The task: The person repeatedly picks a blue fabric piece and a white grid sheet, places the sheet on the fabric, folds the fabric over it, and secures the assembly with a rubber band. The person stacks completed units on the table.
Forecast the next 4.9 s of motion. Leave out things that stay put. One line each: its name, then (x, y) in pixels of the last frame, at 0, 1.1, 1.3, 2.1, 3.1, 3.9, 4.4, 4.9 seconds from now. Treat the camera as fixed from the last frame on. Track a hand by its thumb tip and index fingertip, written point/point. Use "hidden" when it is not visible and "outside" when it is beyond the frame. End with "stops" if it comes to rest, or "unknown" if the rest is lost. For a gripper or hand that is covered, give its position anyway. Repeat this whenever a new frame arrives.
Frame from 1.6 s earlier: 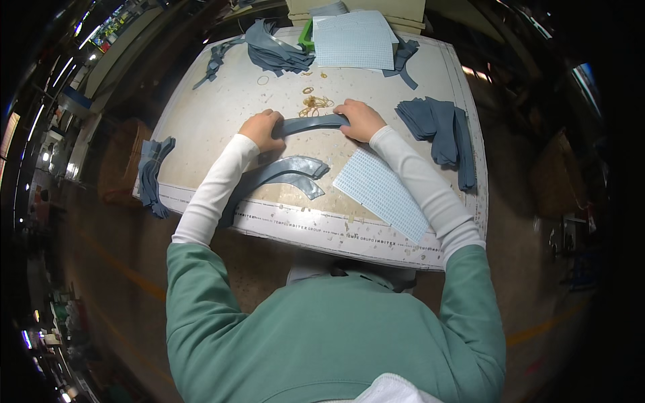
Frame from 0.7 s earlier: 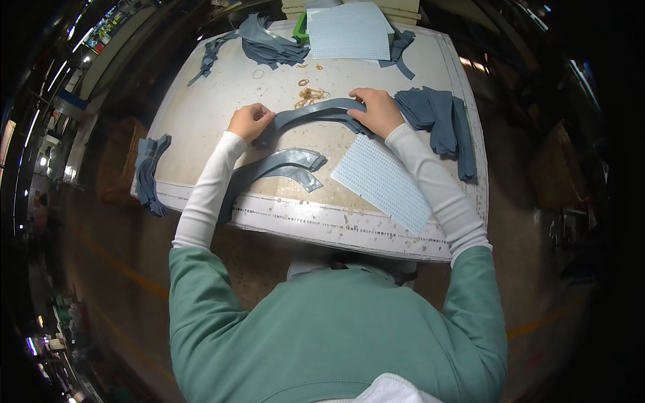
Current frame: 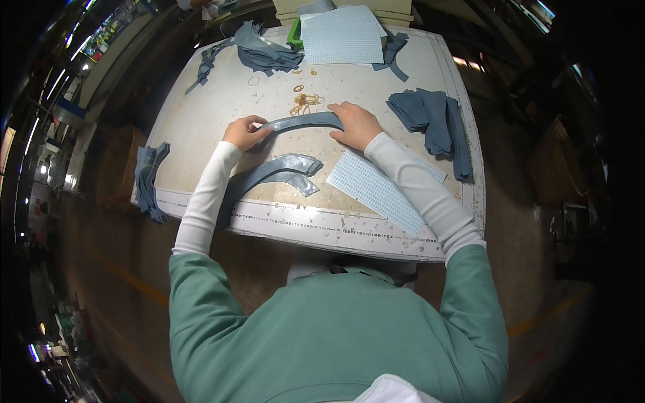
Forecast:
stack of curved blue fabric strips: (304, 120) (297, 122) (302, 121) (302, 121) (302, 121) (303, 121) (308, 122) (298, 142)
second stack of curved blue fabric strips: (270, 169) (270, 169) (270, 169) (259, 183) (273, 183) (303, 118) hidden hidden
left hand: (268, 133)/(262, 125) (271, 137)/(265, 119) (254, 167)/(255, 141) (233, 196)/(231, 181) (247, 191)/(260, 208) (276, 136)/(269, 123) (281, 141)/(278, 126) (316, 96)/(329, 107)
right hand: (335, 131)/(331, 110) (332, 123)/(325, 102) (299, 159)/(289, 138) (291, 195)/(292, 176) (296, 194)/(288, 186) (335, 131)/(338, 116) (335, 131)/(339, 118) (335, 120)/(325, 103)

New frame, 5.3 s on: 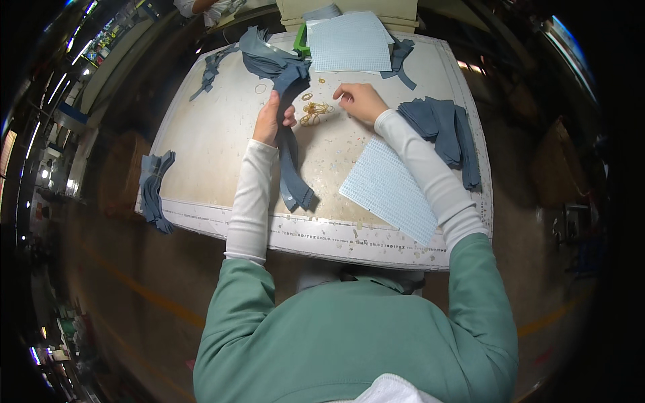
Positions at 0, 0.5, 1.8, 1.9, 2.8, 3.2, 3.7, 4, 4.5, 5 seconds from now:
stack of curved blue fabric strips: (286, 141) (280, 135) (294, 154) (292, 149) (325, 229) (373, 249) (410, 235) (384, 230) (422, 281) (372, 260)
yellow rubber band: hidden hidden (321, 107) (320, 105) (429, 185) (437, 208) (446, 239) (391, 227) (444, 264) (361, 205)
left hand: (271, 90)/(287, 100) (255, 88)/(279, 88) (268, 101)/(281, 107) (268, 101)/(284, 104) (276, 171)/(317, 149) (352, 189)/(393, 190) (410, 237)/(411, 226) (377, 180)/(398, 196) (411, 247)/(415, 236) (337, 191)/(367, 187)
right hand: (341, 104)/(336, 96) (322, 97)/(325, 95) (333, 109)/(332, 106) (330, 101)/(331, 98) (425, 163)/(414, 156) (454, 207)/(445, 188) (413, 272)/(439, 208) (392, 309)/(393, 281) (426, 307)/(437, 250) (419, 251)/(422, 241)

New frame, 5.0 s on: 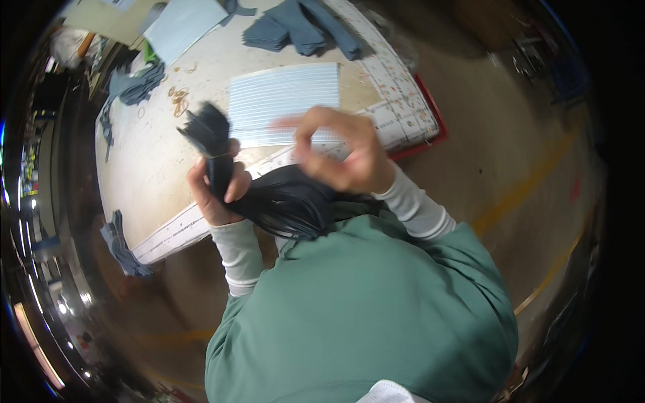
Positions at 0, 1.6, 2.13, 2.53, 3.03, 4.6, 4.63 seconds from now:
stack of curved blue fabric strips: (252, 196) (155, 172) stops
white grid sticker sheet: (282, 101) (282, 101) (271, 112) (213, 52) (220, 56) stops
white grid sticker sheet: (172, 26) (172, 26) (172, 26) (172, 26) (172, 26) (169, 38) (169, 40)
stack of short blue fabric pieces: hidden (277, 32) (188, 44) (234, 86) (239, 107) (231, 101) (231, 101)
yellow rubber band: (215, 154) (164, 135) stops
left hand: (191, 157)/(221, 133) (285, 37)/(261, 41) (186, 48)/(176, 46) (242, 96)/(230, 73) (259, 122)/(242, 96) (129, 56)/(116, 63) (127, 57)/(115, 63)
right hand: (297, 157)/(290, 145) (316, 71)/(309, 66) (263, 75)/(261, 68) (237, 24)/(235, 22) (238, 110)/(232, 65) (259, 86)/(246, 73) (260, 85)/(246, 73)

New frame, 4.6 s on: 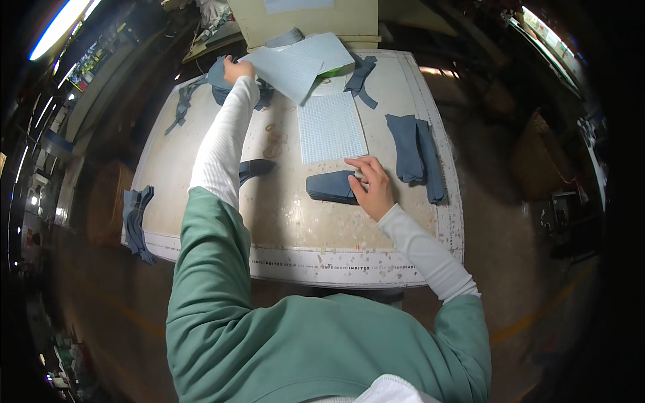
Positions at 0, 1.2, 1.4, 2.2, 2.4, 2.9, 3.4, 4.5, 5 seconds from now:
white grid sticker sheet: hidden (349, 247) (355, 255) (355, 255) (355, 255) (351, 260) stops
white grid sticker sheet: (287, 72) (278, 91) stops
left hand: (244, 59)/(231, 55) (310, 195)/(311, 190) (286, 186)/(288, 186) (320, 194)/(317, 174) (325, 217)/(318, 203) (332, 228)/(331, 227) (330, 229)/(331, 228) stops
right hand: (351, 179)/(347, 162) (387, 218)/(394, 183) (394, 201)/(390, 187) (344, 204)/(331, 165) (348, 195)/(344, 170) (361, 222)/(357, 214) (356, 224)/(357, 219) (348, 229)/(339, 204) (341, 232)/(320, 213)

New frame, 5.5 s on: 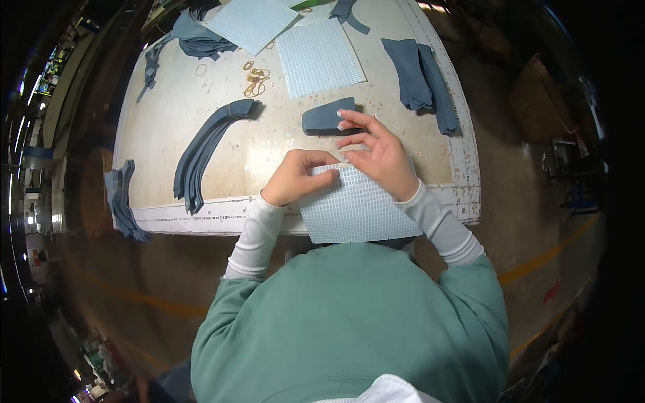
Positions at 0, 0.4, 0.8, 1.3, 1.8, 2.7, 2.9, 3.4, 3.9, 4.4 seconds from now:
left hand: (334, 174)/(337, 171) (323, 150)/(320, 146) (339, 133)/(337, 108) (340, 134)/(340, 107) (327, 124)/(334, 106) (334, 133)/(333, 109) (333, 124)/(332, 104) (331, 128)/(334, 109) (336, 133)/(335, 109) (337, 134)/(335, 110)
right hand: (348, 158)/(342, 115) (368, 124)/(366, 119) (350, 110)/(354, 108) (359, 102)/(363, 98) (351, 115)/(352, 110) (355, 106)/(345, 87) (358, 104)/(351, 86) (357, 104)/(348, 85) (351, 111)/(334, 86) (353, 106)/(346, 92)

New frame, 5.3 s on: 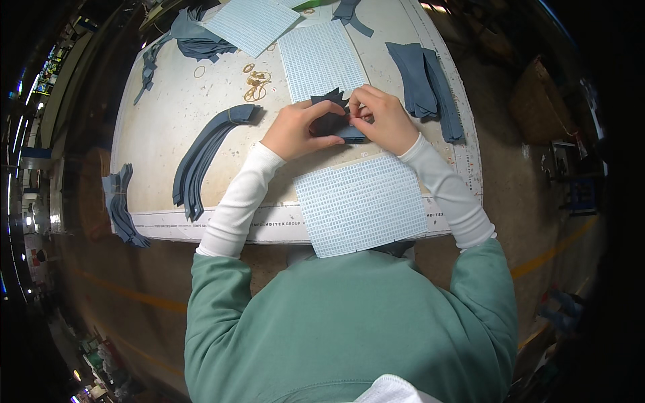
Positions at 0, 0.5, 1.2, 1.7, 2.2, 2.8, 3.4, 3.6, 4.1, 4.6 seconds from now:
small stack of stickered blue fabric pieces: hidden hidden hidden hidden (340, 110) (353, 95) stops
left hand: (334, 134)/(339, 114) (331, 127)/(339, 108) (331, 128)/(335, 111) (337, 139)/(338, 117) (329, 128)/(331, 88) (317, 193)/(312, 174) (324, 181)/(321, 177) (326, 175)/(327, 172) stops
right hand: (354, 119)/(355, 111) (359, 119)/(330, 71) (355, 115)/(333, 72) (363, 101)/(354, 70) (352, 98)/(346, 83) (370, 88)/(368, 63) (363, 139)/(364, 135) (351, 162)/(348, 157) (354, 169)/(353, 161) (349, 173)/(340, 157)

